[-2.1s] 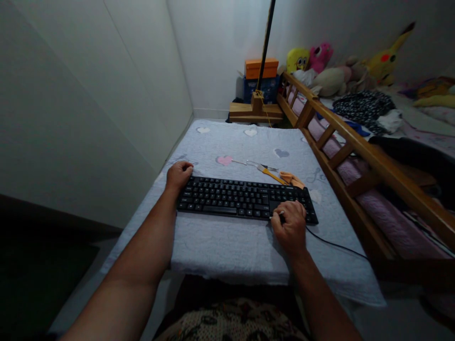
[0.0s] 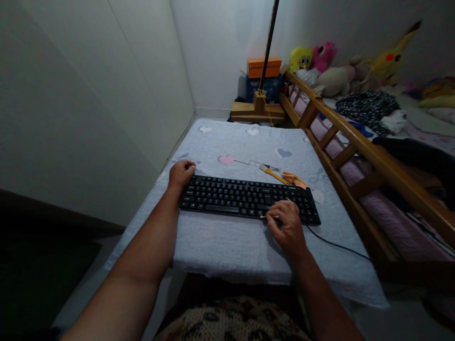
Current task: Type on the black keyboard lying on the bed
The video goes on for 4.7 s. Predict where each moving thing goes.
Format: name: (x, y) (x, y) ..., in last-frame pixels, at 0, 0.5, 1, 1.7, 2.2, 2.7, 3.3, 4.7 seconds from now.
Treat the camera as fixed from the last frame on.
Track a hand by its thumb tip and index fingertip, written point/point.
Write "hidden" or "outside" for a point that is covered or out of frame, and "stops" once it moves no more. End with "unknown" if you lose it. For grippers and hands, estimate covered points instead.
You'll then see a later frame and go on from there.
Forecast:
small thin cleaning tool: (272, 217) (269, 217) (273, 216) (274, 212) (274, 215) (275, 215) (276, 211) (283, 213)
right hand: (269, 215)/(266, 219) (265, 216)/(263, 219) (270, 214)/(267, 219) (271, 211)/(268, 214) (271, 213)/(268, 217) (271, 212)/(269, 217) (273, 210)/(270, 213) (280, 210)/(278, 216)

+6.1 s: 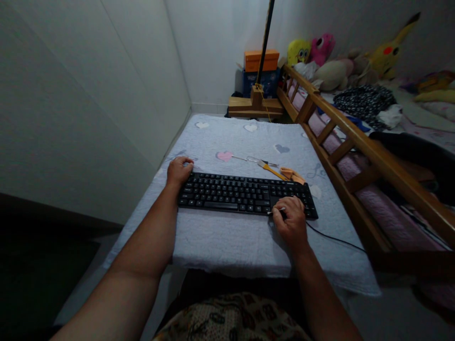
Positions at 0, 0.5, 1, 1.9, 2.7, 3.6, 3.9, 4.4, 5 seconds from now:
right hand: (276, 208)/(275, 215) (270, 210)/(269, 213) (278, 208)/(278, 215) (278, 205)/(276, 211) (279, 208)/(279, 215) (271, 209)/(270, 214) (270, 209)/(268, 213) (269, 208)/(266, 210) (272, 206)/(269, 209)

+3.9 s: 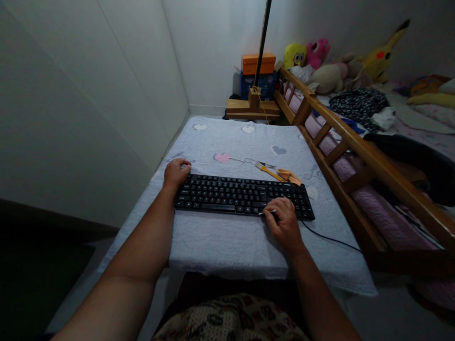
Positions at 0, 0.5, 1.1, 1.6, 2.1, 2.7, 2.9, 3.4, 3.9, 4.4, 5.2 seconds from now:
small thin cleaning tool: (270, 211) (270, 210) (273, 208) (272, 208) (275, 207) (278, 208) (278, 208) (279, 208) (279, 210) (279, 208) (276, 193)
right hand: (267, 211)/(265, 215) (266, 209)/(263, 212) (269, 207)/(266, 210) (269, 207)/(266, 210) (272, 207)/(269, 211) (275, 207)/(273, 212) (275, 207)/(273, 213) (276, 207)/(274, 213) (277, 209)/(276, 215) (276, 207)/(274, 212) (273, 193)/(271, 198)

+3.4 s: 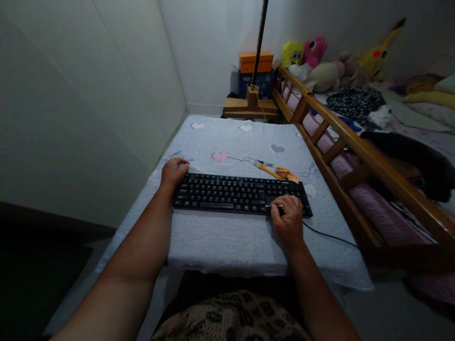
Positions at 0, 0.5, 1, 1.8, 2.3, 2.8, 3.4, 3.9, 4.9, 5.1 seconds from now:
small thin cleaning tool: (277, 206) (278, 207) (278, 205) (274, 191) (272, 191) (272, 185) (272, 177) stops
right hand: (275, 205)/(273, 211) (275, 207)/(274, 213) (274, 205)/(272, 210) (271, 191)/(269, 196) (269, 191)/(269, 197) (268, 184)/(268, 189) (267, 178)/(267, 181) stops

